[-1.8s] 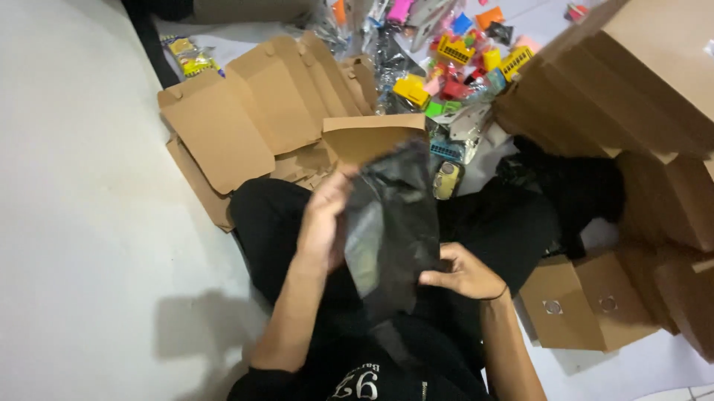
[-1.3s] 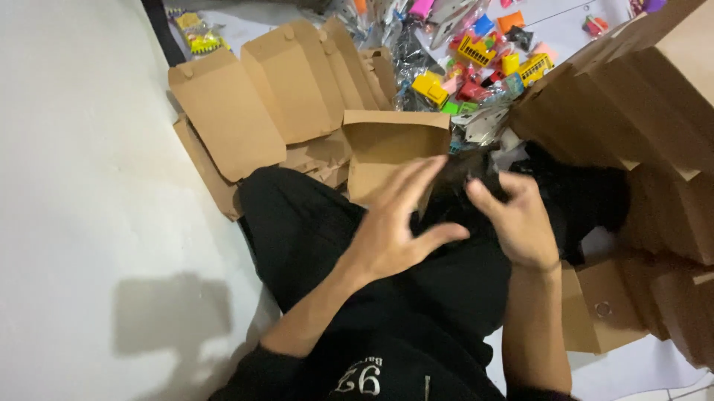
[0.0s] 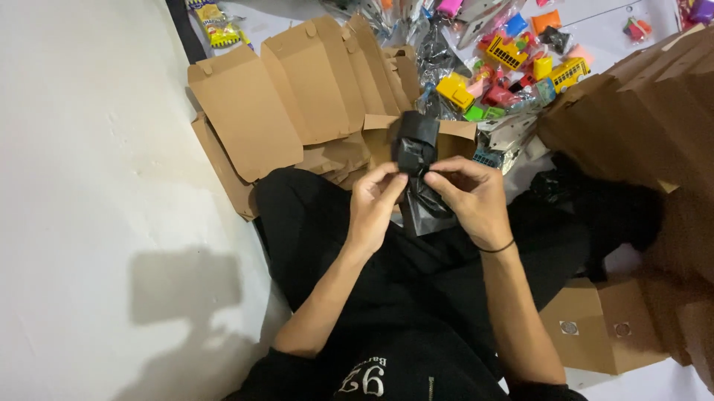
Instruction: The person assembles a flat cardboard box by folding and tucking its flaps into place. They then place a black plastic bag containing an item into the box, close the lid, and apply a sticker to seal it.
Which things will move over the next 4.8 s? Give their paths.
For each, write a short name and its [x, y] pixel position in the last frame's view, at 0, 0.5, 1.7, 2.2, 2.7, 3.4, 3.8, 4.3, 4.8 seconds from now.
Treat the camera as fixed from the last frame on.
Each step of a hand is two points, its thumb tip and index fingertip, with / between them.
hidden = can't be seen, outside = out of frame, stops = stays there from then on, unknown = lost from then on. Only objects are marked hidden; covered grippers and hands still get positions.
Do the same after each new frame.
black plastic bag: [419, 169] [435, 176] [414, 193] [449, 204] [434, 197] [427, 202] [454, 198] [447, 191] [405, 172]
left hand: [406, 178]/[408, 173] [357, 181]/[356, 154] [393, 197]/[403, 177] [445, 201]/[441, 198] [450, 196]/[438, 187] [451, 207]/[437, 192] [402, 204]/[408, 176] [396, 177]/[406, 177] [404, 204]/[419, 193]
right hand: [425, 181]/[432, 164] [539, 144]/[532, 142] [657, 288]/[672, 302] [483, 233]/[488, 220] [469, 218]/[471, 222] [460, 214]/[457, 203] [516, 177]/[503, 174] [496, 153]/[471, 146] [459, 50]/[462, 43]

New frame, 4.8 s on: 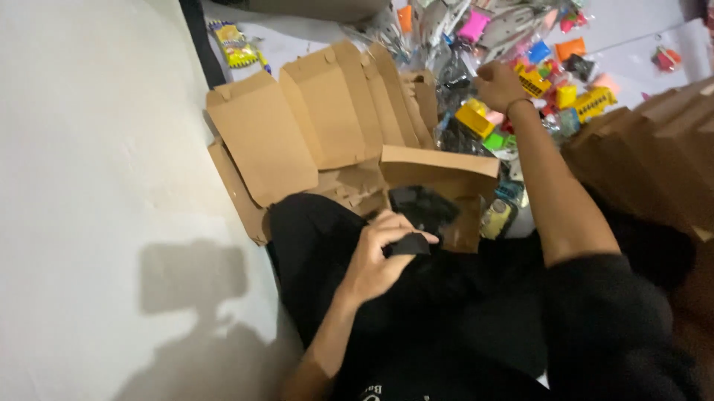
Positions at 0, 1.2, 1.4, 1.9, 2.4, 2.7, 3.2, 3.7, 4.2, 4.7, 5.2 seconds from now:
black plastic bag: [419, 218] [438, 239] [438, 231] [451, 239] [447, 260] [440, 250] [462, 274] [443, 259] [453, 236] [463, 237] [525, 199]
clear toy packet with blue header: [457, 76] [593, 341] [489, 313] [511, 320] [482, 310] [501, 294] outside [509, 278] [474, 268] hidden hidden
left hand: [418, 251]/[434, 241] [434, 218]/[461, 203] [468, 256]/[493, 238] [412, 247]/[441, 218] [472, 263]/[498, 266] [444, 274]/[460, 254] [435, 256]/[440, 253] [479, 327]/[501, 318] [416, 283]/[431, 263] [501, 374]/[536, 373] [456, 268]/[422, 227]
right hand: [477, 82]/[481, 74] [622, 352]/[522, 273] [495, 318]/[449, 274] [545, 325]/[466, 264] [487, 304]/[449, 260] [502, 302]/[479, 241] outside [484, 251]/[467, 237] [477, 246]/[466, 242] [502, 234]/[511, 235] [498, 226]/[528, 215]

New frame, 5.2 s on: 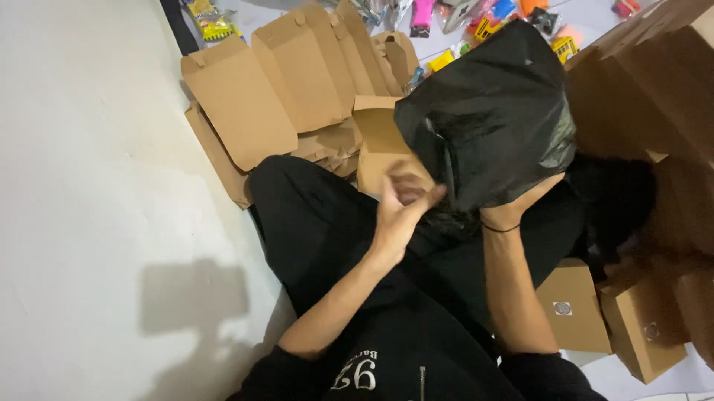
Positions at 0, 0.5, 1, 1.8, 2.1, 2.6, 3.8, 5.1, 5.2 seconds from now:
black plastic bag: [489, 123] [427, 128] [409, 136] [415, 149] [413, 154] [408, 120] [390, 125] [395, 119] [401, 124]
left hand: [428, 199]/[396, 167] [353, 142]/[407, 135] [376, 130]/[398, 121] [405, 154]/[399, 133] [388, 157]/[390, 138] [403, 124]/[398, 118] [365, 142]/[375, 132] [360, 134]/[366, 123] [365, 137]/[372, 126]
right hand: [466, 153]/[493, 139] [409, 186]/[432, 189] [472, 204]/[454, 190] [474, 179]/[471, 160] [484, 179]/[490, 162] [474, 183]/[463, 141] [493, 174]/[538, 122] [427, 199]/[434, 190] [428, 191]/[436, 190]

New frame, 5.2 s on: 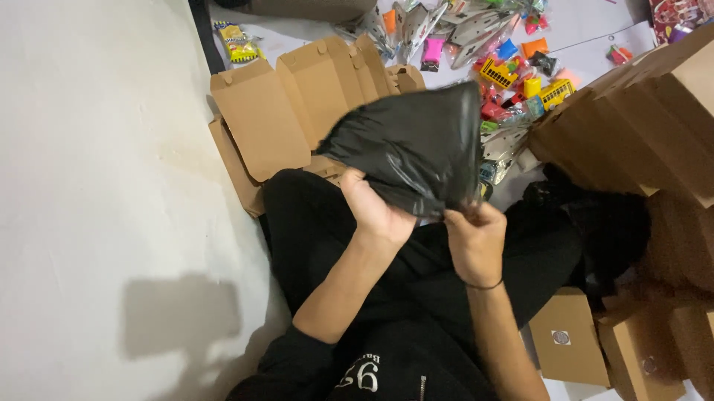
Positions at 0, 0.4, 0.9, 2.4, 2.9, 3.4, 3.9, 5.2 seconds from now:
black plastic bag: [411, 145] [436, 185] [427, 168] [399, 193] [402, 189] [401, 195] [395, 182] [393, 155]
brown cardboard box with round sticker: [466, 133] [466, 133] hidden [411, 181] [418, 164] [422, 165] [427, 176] [425, 126]
left hand: [376, 155]/[383, 146] [384, 171]/[393, 161] [392, 174]/[405, 165] [421, 206]/[403, 191] [404, 217]/[379, 218] [397, 209]/[393, 215] [363, 199]/[386, 170] [367, 160]/[394, 150]
right hand: [434, 208]/[441, 208] [453, 185]/[478, 164] [520, 161]/[533, 129] [416, 217]/[414, 167] [434, 200]/[424, 167] [431, 206]/[421, 173] [412, 214]/[416, 171] [422, 199]/[418, 161]

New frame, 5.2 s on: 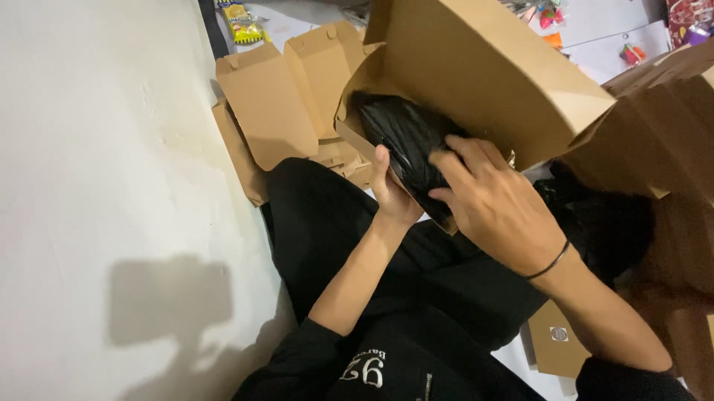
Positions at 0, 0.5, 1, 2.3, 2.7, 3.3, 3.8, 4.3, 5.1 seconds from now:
black plastic bag: [411, 147] [429, 153] [399, 172] hidden [441, 165] [455, 164] [454, 193] hidden hidden
brown cardboard box with round sticker: [452, 117] [454, 128] [411, 123] [448, 161] [449, 162] [465, 157] [452, 171] [415, 132] [408, 127]
left hand: [382, 151]/[410, 142] [378, 144]/[414, 128] [362, 127]/[395, 111] [393, 143]/[398, 96] [389, 148]/[400, 90] [375, 154]/[396, 100] [391, 151]/[401, 96] [356, 134]/[381, 109] [337, 118]/[362, 87]
right hand: [440, 195]/[440, 155] [563, 180]/[637, 77] [485, 235]/[468, 169] [448, 163]/[441, 85] [472, 159]/[463, 78] [529, 135]/[528, 42] [472, 173]/[455, 97] [417, 178]/[395, 124] [461, 191]/[446, 138]

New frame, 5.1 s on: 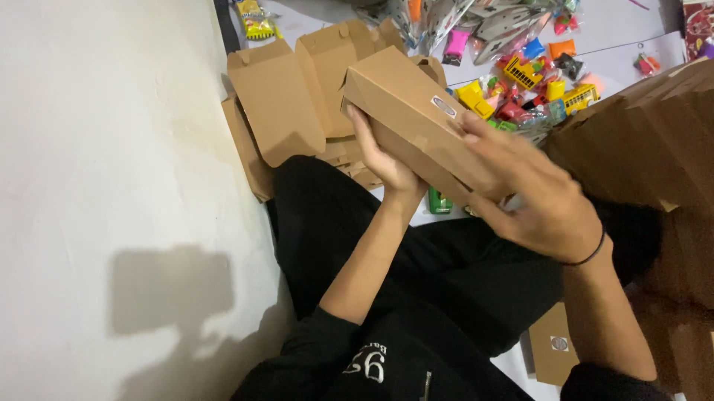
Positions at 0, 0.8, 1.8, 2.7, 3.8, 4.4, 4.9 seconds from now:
brown cardboard box with round sticker: [424, 128] [444, 108] [442, 132] [421, 157] [420, 160] [422, 158] [430, 153]
left hand: [352, 116]/[377, 87] [359, 126]/[390, 101] [389, 160]/[360, 116] [378, 167]/[372, 147] [407, 180]/[423, 134] [410, 193]/[436, 150] [451, 202]/[452, 196]
right hand: [475, 194]/[464, 140] [471, 188]/[455, 166] [512, 160]/[523, 134] [458, 164]/[466, 154] [448, 185]/[441, 129] [450, 194]/[471, 141] [447, 199]/[451, 201]

